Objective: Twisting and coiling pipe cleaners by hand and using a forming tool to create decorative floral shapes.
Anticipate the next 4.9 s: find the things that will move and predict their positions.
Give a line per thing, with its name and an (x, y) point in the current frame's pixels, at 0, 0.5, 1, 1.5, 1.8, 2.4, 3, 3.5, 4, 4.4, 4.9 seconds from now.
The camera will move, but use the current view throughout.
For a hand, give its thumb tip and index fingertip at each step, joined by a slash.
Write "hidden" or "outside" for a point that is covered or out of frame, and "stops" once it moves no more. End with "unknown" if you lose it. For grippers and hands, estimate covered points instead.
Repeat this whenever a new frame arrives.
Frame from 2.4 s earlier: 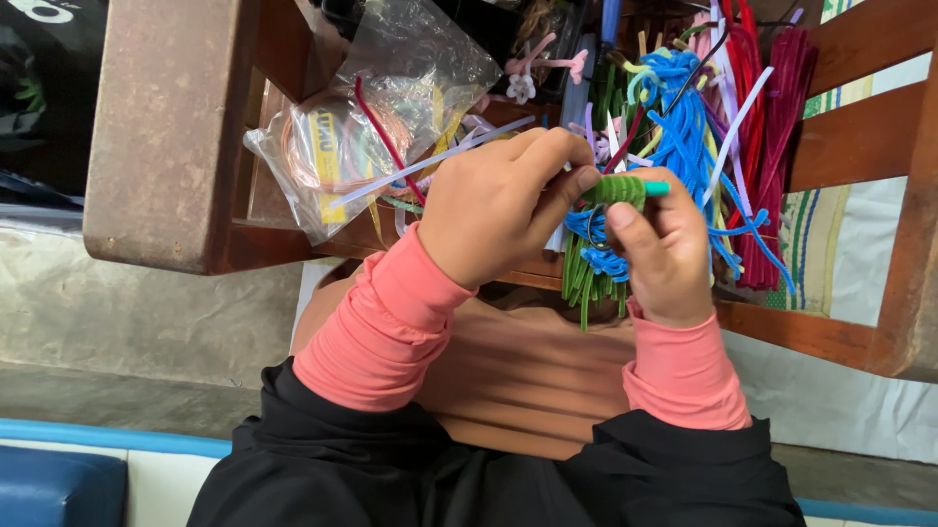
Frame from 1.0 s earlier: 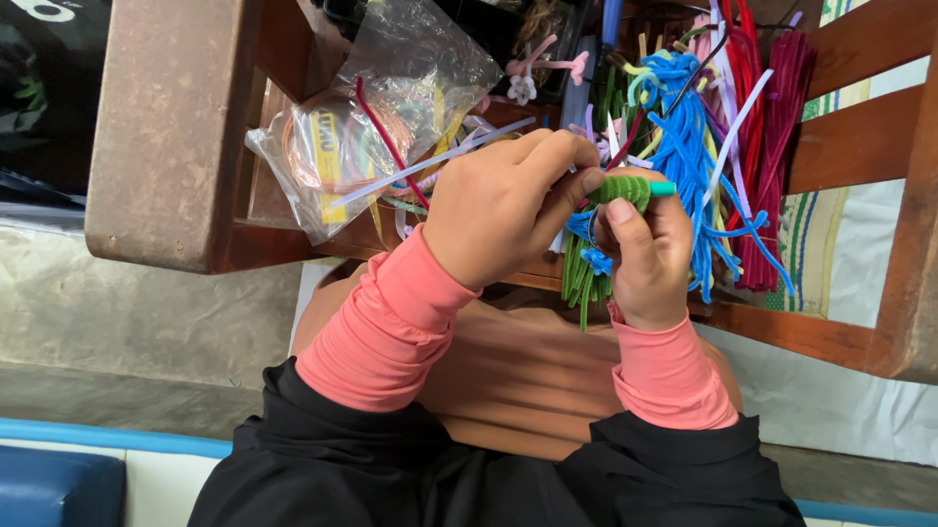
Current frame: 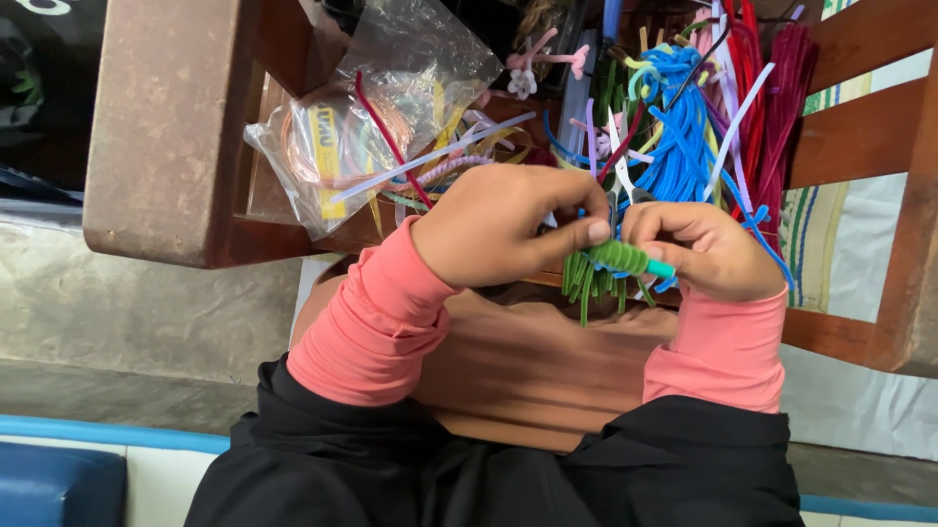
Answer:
green pipe cleaner: (617, 256) (603, 214) (603, 206) (600, 197) (601, 199) (613, 194) (605, 209) (603, 212) (613, 187) (614, 219) (609, 222)
teal pen-like forming tool: (608, 253) (587, 214) (590, 206) (584, 194) (583, 196) hidden hidden (603, 235) (589, 194) (601, 219) (592, 222)
left hand: (598, 232)/(591, 221) (580, 187)/(570, 175) (580, 181)/(569, 172) (575, 175)/(568, 164) (585, 175)/(574, 163) (592, 169)/(574, 169) (618, 188)/(587, 177) (606, 224)/(575, 182) (596, 208)/(591, 186) (604, 224)/(587, 210) (589, 227)/(589, 214)
right hand: (642, 251)/(650, 261) (631, 218)/(646, 218) (634, 230)/(672, 195) (618, 214)/(630, 199) (609, 215)/(620, 194) (600, 193)/(610, 184) (615, 205)/(622, 187) (603, 216)/(600, 214) (627, 196)/(614, 194) (630, 215)/(631, 204) (627, 226)/(624, 211)

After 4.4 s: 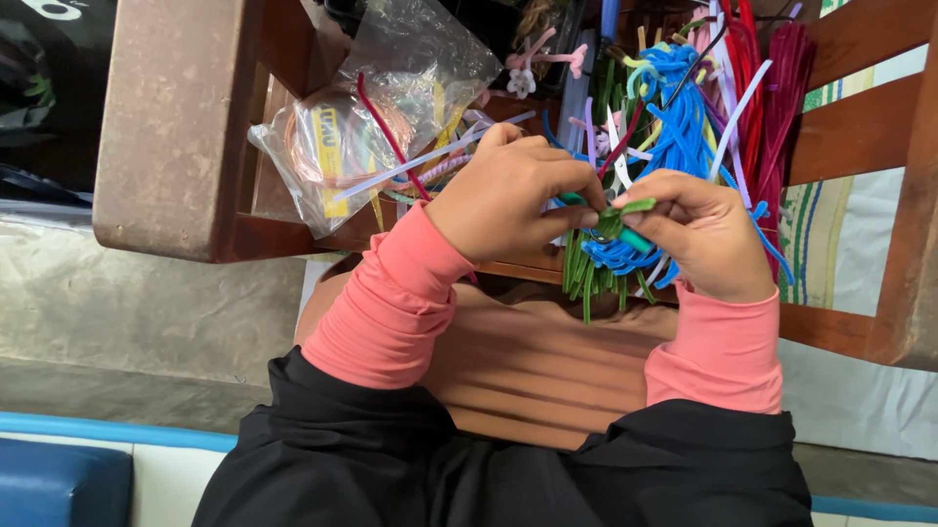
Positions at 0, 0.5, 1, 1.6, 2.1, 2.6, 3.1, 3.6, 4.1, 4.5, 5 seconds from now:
green pipe cleaner: (611, 218) (606, 221) (621, 145) (632, 151) (630, 149) (652, 172) (628, 147) (644, 165) (627, 145) (638, 155) (654, 173)
teal pen-like forming tool: (598, 218) (589, 221) (614, 149) (625, 155) (620, 155) (654, 165) (622, 150) (644, 164) (621, 151) (630, 159) (637, 174)
left hand: (601, 223)/(584, 209) (586, 227)/(586, 213) (602, 159)/(612, 124) (619, 162)/(629, 134) (614, 158)/(624, 134) (643, 179)/(658, 141) (617, 157)/(626, 124) (634, 179)/(644, 141) (620, 157)/(626, 132) (626, 163)/(637, 137) (633, 180)/(659, 143)
right hand: (627, 215)/(628, 203) (624, 226)/(621, 210) (628, 151)/(636, 153) (638, 170)/(671, 151) (639, 166)/(641, 158) (656, 197)/(651, 195) (634, 162)/(640, 156) (644, 185)/(635, 192) (627, 166)/(638, 158) (639, 177)/(649, 175) (668, 188)/(664, 152)

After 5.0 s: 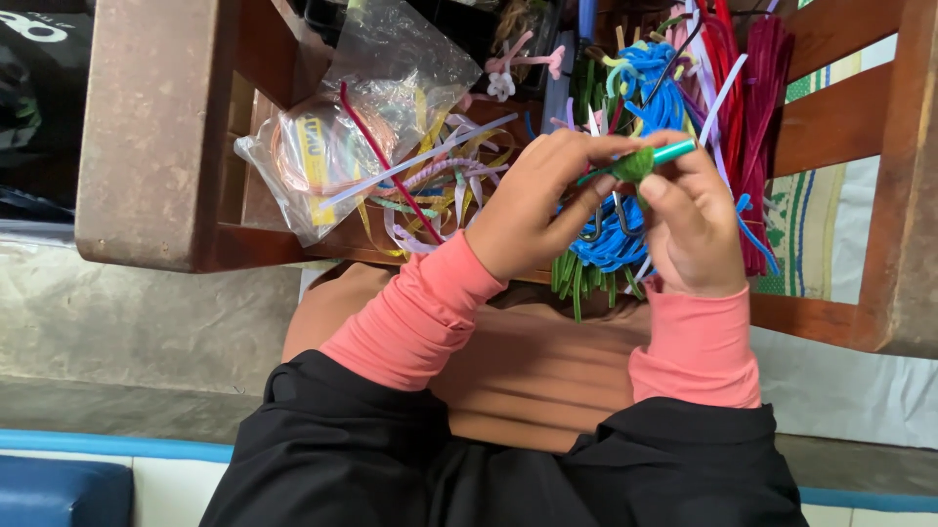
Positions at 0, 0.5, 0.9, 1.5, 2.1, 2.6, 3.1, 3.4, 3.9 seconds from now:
green pipe cleaner: (635, 165) (714, 146) (640, 181) (611, 191) (623, 172) (614, 180) (610, 192) (605, 194) (599, 195)
teal pen-like forming tool: (616, 167) (552, 156) (516, 174) (430, 201) stops
left hand: (613, 173)/(635, 135) (534, 168)/(546, 138) (489, 165)/(498, 148) (591, 186)/(615, 164) (591, 170)/(607, 149) (589, 182)/(609, 161) (593, 186)/(610, 169) (586, 187)/(608, 174) (587, 186)/(591, 171)
right hand: (651, 180)/(646, 145) (692, 155)/(685, 145) (624, 198)/(617, 191) (608, 206)/(605, 211) (641, 160)/(642, 150) (626, 187)/(628, 170) (633, 192)/(621, 185) (629, 195)/(613, 191) (618, 194)/(614, 194)

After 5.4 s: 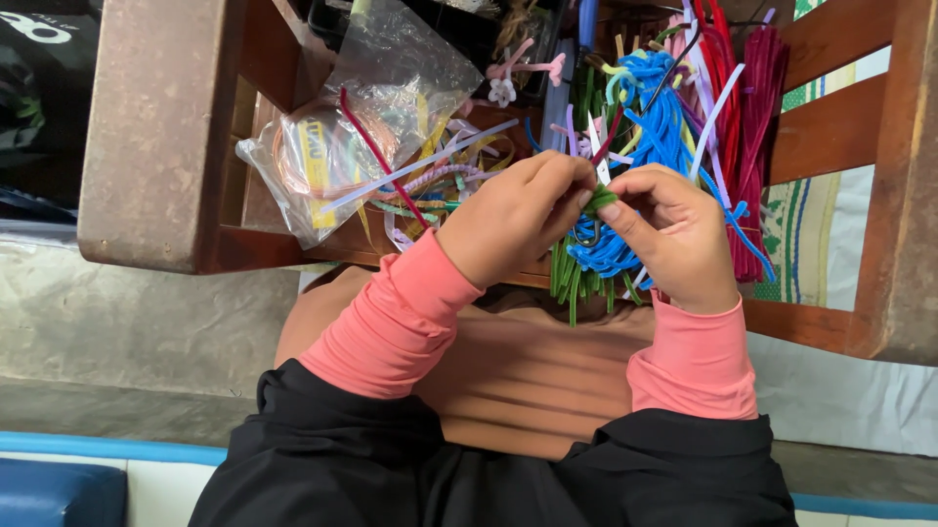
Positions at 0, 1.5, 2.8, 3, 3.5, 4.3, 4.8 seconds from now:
green pipe cleaner: (599, 199) (613, 196) (612, 179) (616, 174) (616, 186) (602, 186) (602, 193)
left hand: (582, 190)/(590, 178) (581, 186)/(588, 181) (582, 190)/(586, 175) (584, 189)/(585, 190) (587, 190)/(599, 175) (577, 179)/(593, 198) (582, 206)/(588, 167)
right hand: (602, 204)/(605, 193) (619, 199)/(615, 204) (618, 188)/(619, 187) (621, 179)/(619, 181) (624, 191)/(623, 189) (607, 195)/(607, 192) (606, 196)/(610, 180)

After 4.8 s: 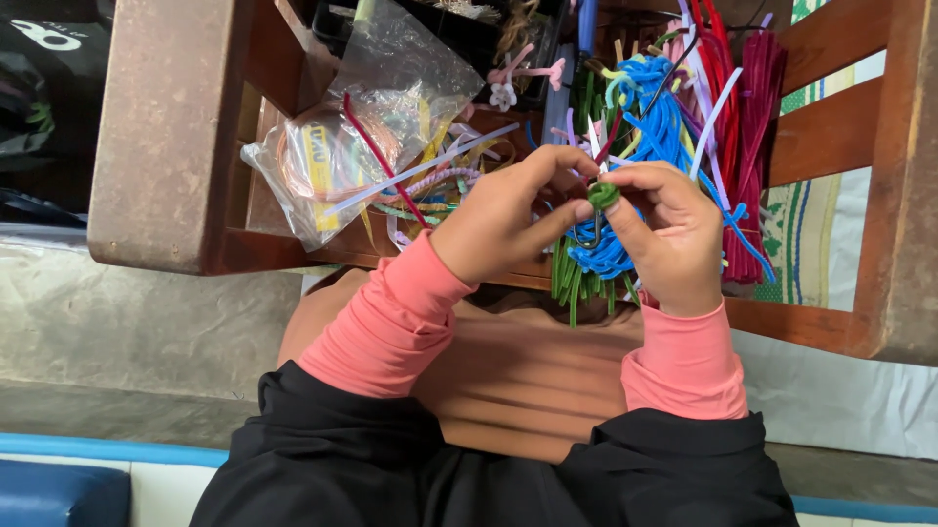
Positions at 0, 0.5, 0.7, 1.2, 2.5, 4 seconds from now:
left hand: (583, 207)/(589, 169) (595, 210)/(601, 182) (585, 214)/(587, 197) (586, 195)/(586, 180) (584, 191)/(581, 178) (581, 194)/(594, 177)
right hand: (606, 198)/(611, 182) (609, 202)/(624, 196) (604, 203)/(620, 197) (606, 208)/(628, 185) (594, 203)/(625, 176) (615, 193)/(631, 182)

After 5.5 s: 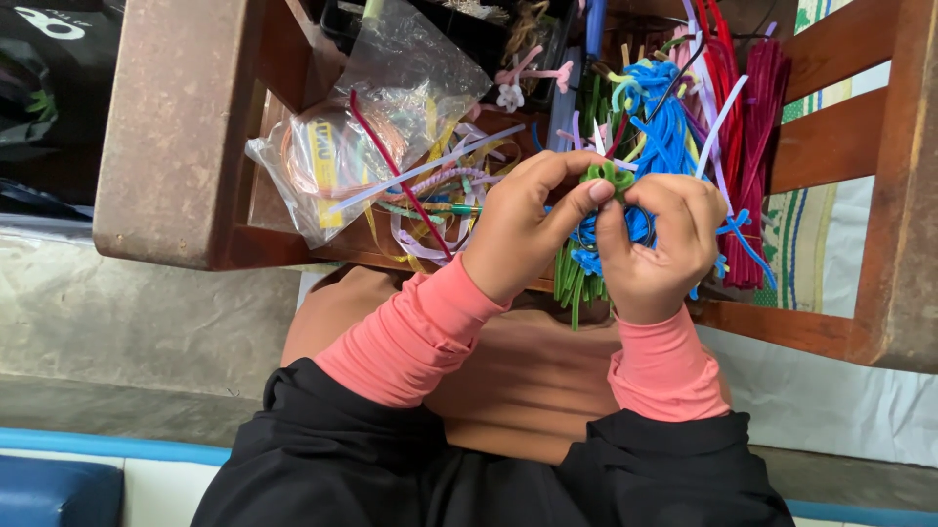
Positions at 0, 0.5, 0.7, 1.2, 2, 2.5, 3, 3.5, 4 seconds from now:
left hand: (603, 182)/(604, 166) (600, 179)/(601, 154) (608, 196)/(613, 178) (604, 184)/(609, 161) (604, 192)/(611, 164) (594, 196)/(600, 177) (598, 190)/(605, 162) (602, 192)/(606, 164) (600, 191)/(610, 144)
right hand: (604, 181)/(622, 197) (612, 186)/(618, 182) (618, 188)/(625, 185) (627, 186)/(626, 190) (617, 197)/(603, 204) (610, 195)/(617, 191) (624, 193)/(611, 205) (614, 188)/(620, 184) (638, 187)/(624, 196)

